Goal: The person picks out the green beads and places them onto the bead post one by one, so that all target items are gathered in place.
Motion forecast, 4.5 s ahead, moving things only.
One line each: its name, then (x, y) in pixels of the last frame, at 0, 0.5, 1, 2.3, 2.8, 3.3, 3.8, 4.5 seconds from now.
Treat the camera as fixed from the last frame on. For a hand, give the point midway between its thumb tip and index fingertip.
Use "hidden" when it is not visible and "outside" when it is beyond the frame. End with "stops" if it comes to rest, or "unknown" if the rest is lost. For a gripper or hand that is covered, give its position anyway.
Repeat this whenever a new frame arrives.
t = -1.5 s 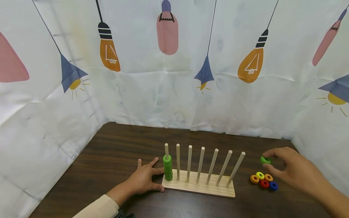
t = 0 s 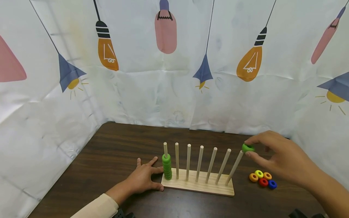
green ring bead: (248, 148) (240, 148) (231, 148) (210, 146) (202, 145) (196, 143) (189, 143) (178, 142)
right hand: (244, 153) (235, 153) (227, 153) (204, 151) (197, 149) (190, 148) (182, 147) (170, 146)

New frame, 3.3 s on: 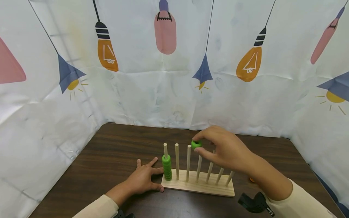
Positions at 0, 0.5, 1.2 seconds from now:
green ring bead: (196, 144) (189, 144) (178, 143)
right hand: (190, 149) (182, 148) (170, 147)

